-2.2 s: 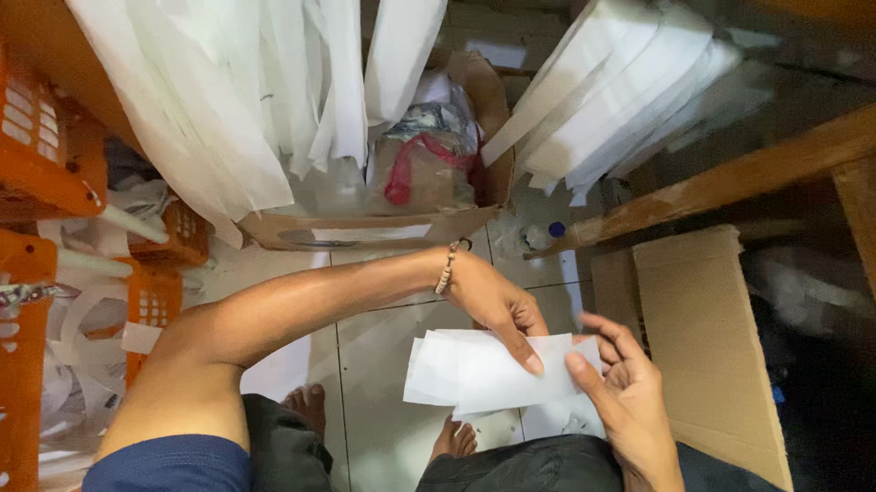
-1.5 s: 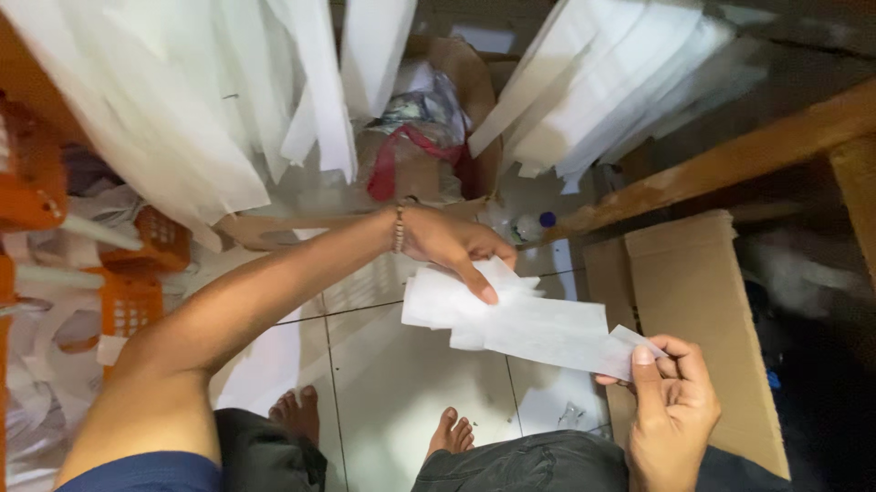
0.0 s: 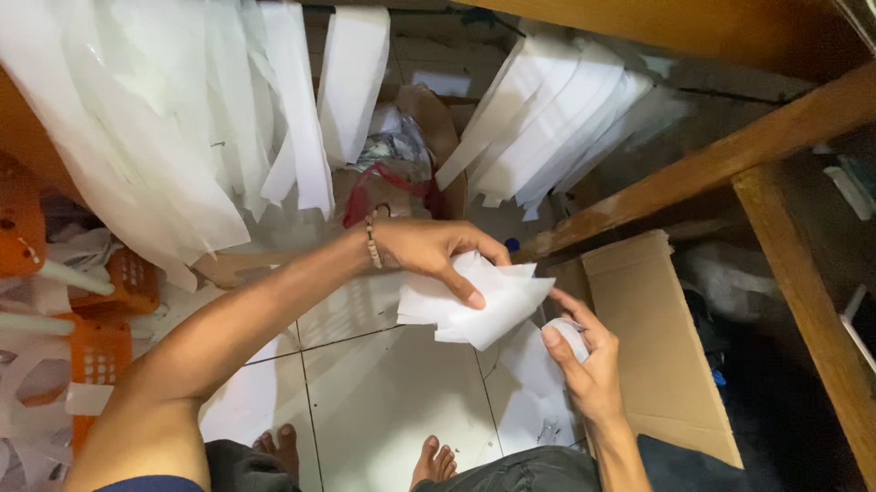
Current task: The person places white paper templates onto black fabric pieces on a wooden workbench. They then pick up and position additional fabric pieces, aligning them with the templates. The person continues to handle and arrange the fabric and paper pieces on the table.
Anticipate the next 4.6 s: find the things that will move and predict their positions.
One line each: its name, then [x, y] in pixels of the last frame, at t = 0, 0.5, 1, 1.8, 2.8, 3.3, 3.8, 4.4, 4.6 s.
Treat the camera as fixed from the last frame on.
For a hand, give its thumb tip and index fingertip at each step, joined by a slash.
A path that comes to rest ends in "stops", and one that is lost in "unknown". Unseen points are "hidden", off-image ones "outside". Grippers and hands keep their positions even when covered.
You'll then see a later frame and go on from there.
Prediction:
bunch of white paper scraps: [472, 301] [477, 308] [500, 312] [577, 323] [510, 309] [489, 298] [494, 295] [505, 298] [504, 317]
white notched paper template: [564, 342] [524, 380] [549, 379] [572, 381] [558, 404] [653, 326] hidden hidden hidden
left hand: [479, 310]/[502, 296] [485, 325]/[506, 298] [486, 303]/[496, 285] [453, 281]/[459, 261] [518, 298]/[520, 301] [500, 288]/[498, 286] [490, 292]/[503, 283] [496, 300]/[513, 286] [496, 310]/[516, 294]
right hand: [545, 332]/[546, 302] [511, 332]/[509, 324] [540, 337]/[547, 336] [584, 354]/[591, 340] [581, 410]/[597, 390] [721, 373]/[711, 358] [822, 396]/[853, 370] [619, 290]/[663, 256] [542, 269]/[554, 255]

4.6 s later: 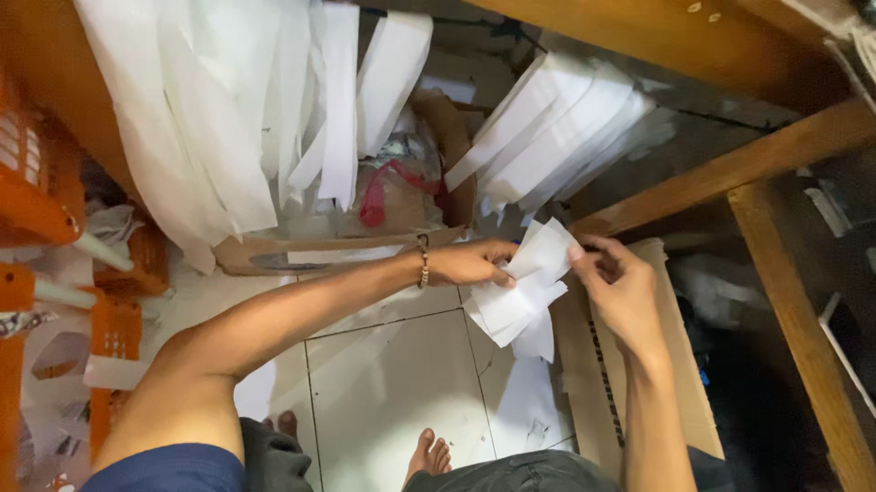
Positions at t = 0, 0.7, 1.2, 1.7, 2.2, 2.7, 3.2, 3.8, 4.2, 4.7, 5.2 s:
bunch of white paper scraps: [520, 298] [522, 323] [457, 266] hidden hidden hidden hidden hidden hidden hidden hidden
white notched paper template: hidden hidden hidden hidden hidden outside outside outside outside outside [799, 383]
white notched paper template: [534, 267] [539, 272] [695, 270] [661, 238] [632, 211] [757, 224] outside outside outside stops
left hand: [514, 290]/[532, 277] [501, 280]/[524, 264] [439, 245]/[457, 226] [306, 175]/[299, 174] [317, 189]/[314, 160] [780, 284]/[776, 265] outside outside outside outside outside
right hand: [573, 252]/[581, 241] [602, 255]/[600, 261] [732, 283]/[729, 290] unknown

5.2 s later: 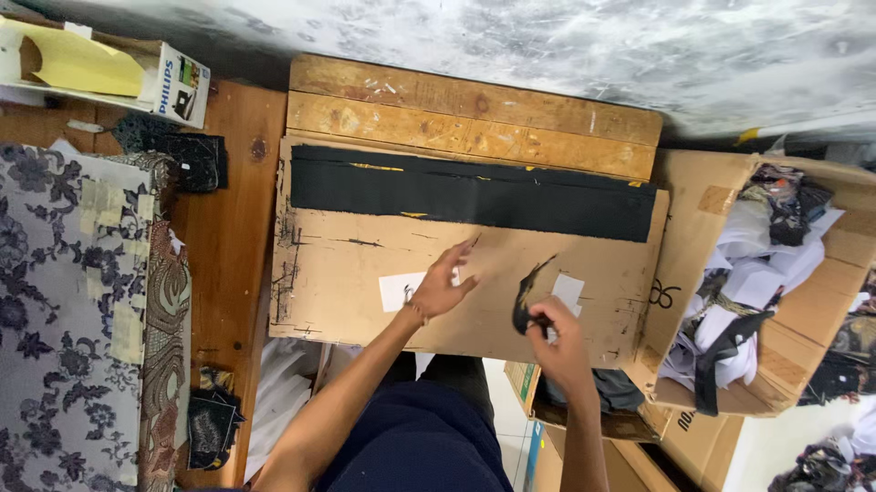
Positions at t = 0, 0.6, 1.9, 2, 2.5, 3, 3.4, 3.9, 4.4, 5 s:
small black fabric piece with gold leaf: [528, 294] [518, 301] [535, 319] [526, 307] [404, 249] [373, 217] [354, 196] [348, 194] stops
small black fabric piece with gold leaf: [528, 294] [485, 289] [440, 298] [437, 293] [420, 282] stops
left hand: [473, 279]/[466, 244] [464, 266]/[467, 269] [421, 296]/[426, 288] [417, 289]/[419, 276] [395, 263]/[390, 258] [325, 219]/[316, 202] [301, 193]/[286, 179] [294, 192]/[280, 181] [289, 191]/[277, 184] [330, 233]/[315, 221]
right hand: [533, 324]/[536, 317] [559, 332]/[560, 327] [555, 328]/[555, 322] [543, 318]/[539, 311] [409, 250]/[403, 242] [388, 217]/[393, 213] [368, 191]/[374, 187] [362, 187]/[366, 181] [359, 187]/[363, 180] [476, 272]/[490, 258]

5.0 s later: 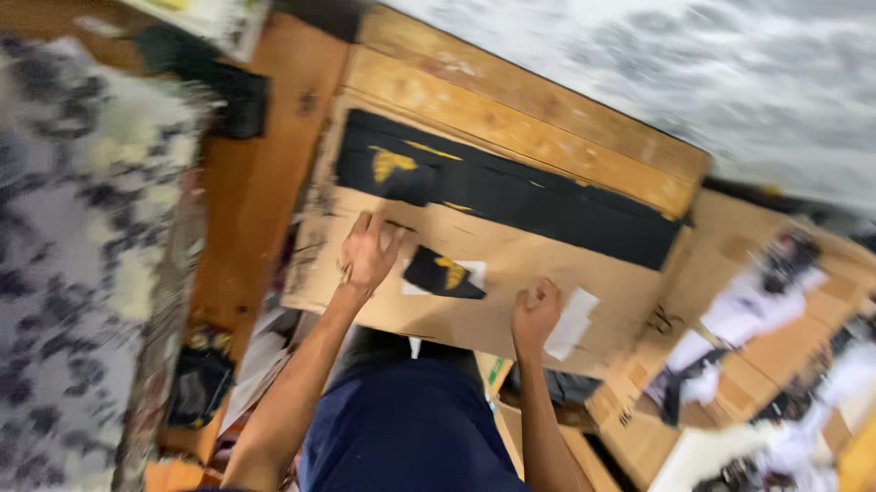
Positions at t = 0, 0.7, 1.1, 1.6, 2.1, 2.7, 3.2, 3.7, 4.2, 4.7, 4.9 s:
white notched paper template: [571, 323] [593, 328] [594, 326] [488, 293] [403, 231] [375, 184] [365, 180] stops
small black fabric piece with gold leaf: [442, 273] [442, 273] [442, 273] [442, 273] [442, 273] [442, 273] [442, 273] [446, 280] [459, 288] [464, 275] [452, 248]
left hand: [398, 230]/[384, 214] [452, 279]/[446, 264] [462, 283]/[453, 258] [485, 270]/[482, 245] [376, 218]/[378, 217] [353, 180]/[349, 181] [354, 177]/[346, 179] [389, 228]/[378, 217] [433, 276]/[436, 267] [447, 266]/[440, 253] [423, 238]/[410, 220]
right hand: [525, 291]/[542, 281] [600, 337]/[611, 341] [598, 331]/[598, 335] [492, 289]/[503, 265] [430, 242]/[430, 239] [423, 191]/[433, 203] [419, 189]/[433, 198] [457, 286]/[472, 275] [457, 308]/[474, 287] [474, 293]/[476, 282] [468, 263]/[468, 259]

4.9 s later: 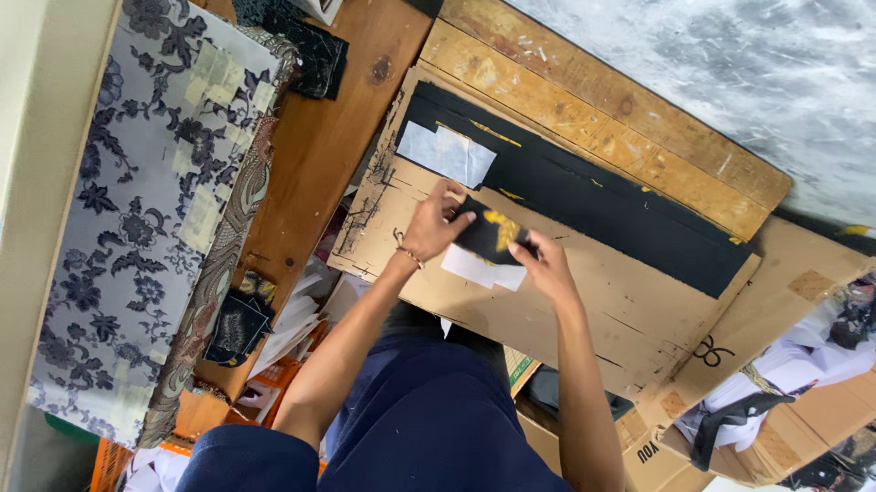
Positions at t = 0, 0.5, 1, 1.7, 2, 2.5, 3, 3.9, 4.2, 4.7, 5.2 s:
white notched paper template: [483, 269] [483, 269] [483, 269] [483, 269] [483, 269] [482, 269] [492, 262] [468, 208] [466, 176] stops
small black fabric piece with gold leaf: [493, 232] [472, 175] [462, 171] [461, 169] [465, 157] stops
left hand: [469, 215]/[459, 195] [435, 158]/[421, 144] [421, 150]/[409, 136] [420, 147]/[408, 131] [425, 168]/[412, 152] [458, 261]/[459, 250] [464, 272]/[465, 251] [436, 208]/[446, 194] [440, 172]/[435, 175] [428, 162]/[415, 159] [430, 162]/[414, 159]
right hand: [510, 248]/[511, 244] [496, 192]/[501, 182] [488, 190]/[496, 181] [489, 192]/[500, 180] [504, 237]/[516, 226] [507, 281]/[512, 275] [514, 260]/[517, 258] [496, 241]/[490, 222] [487, 209]/[489, 201] [485, 197]/[486, 191] [495, 203]/[495, 199]

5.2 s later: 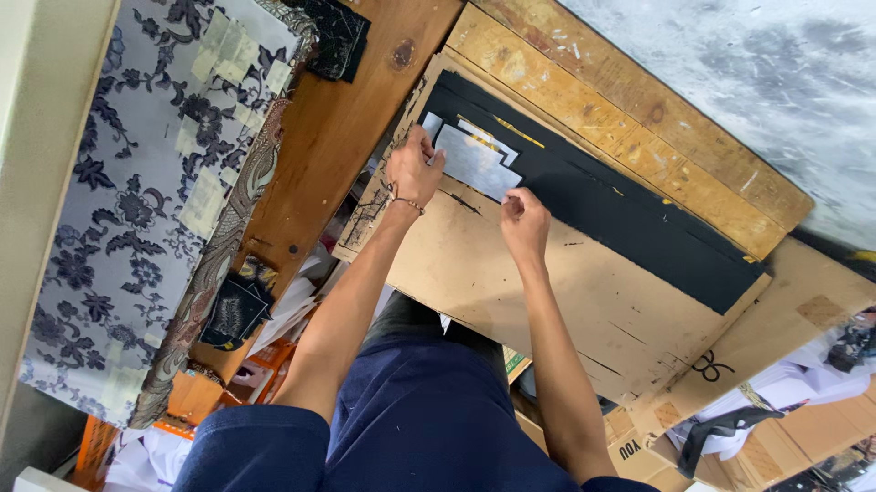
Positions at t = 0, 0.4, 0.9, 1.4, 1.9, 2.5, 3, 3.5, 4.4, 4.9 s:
white notched paper template: [476, 163] [480, 144] stops
stack of dark fabric pieces: [339, 45] [339, 45] [339, 45] [339, 45] [339, 45] [339, 45] [339, 45] [339, 45] [323, 2] [341, 114]
left hand: [443, 153]/[428, 148] [441, 178]/[424, 175] [450, 287]/[442, 276] [425, 366]/[412, 362] [366, 402]/[357, 405] [244, 360]/[235, 380] [240, 345]/[240, 342] [249, 312]/[250, 307] [265, 263]/[260, 271] [275, 237]/[264, 243]
right hand: [507, 201]/[507, 197] [504, 253]/[505, 249] [523, 313]/[525, 304] [558, 367]/[562, 358] [534, 365]/[536, 356] [349, 352]/[347, 343] [282, 350]/[282, 340] [320, 194]/[323, 183] [302, 58]/[292, 27] [319, 144]/[319, 145]

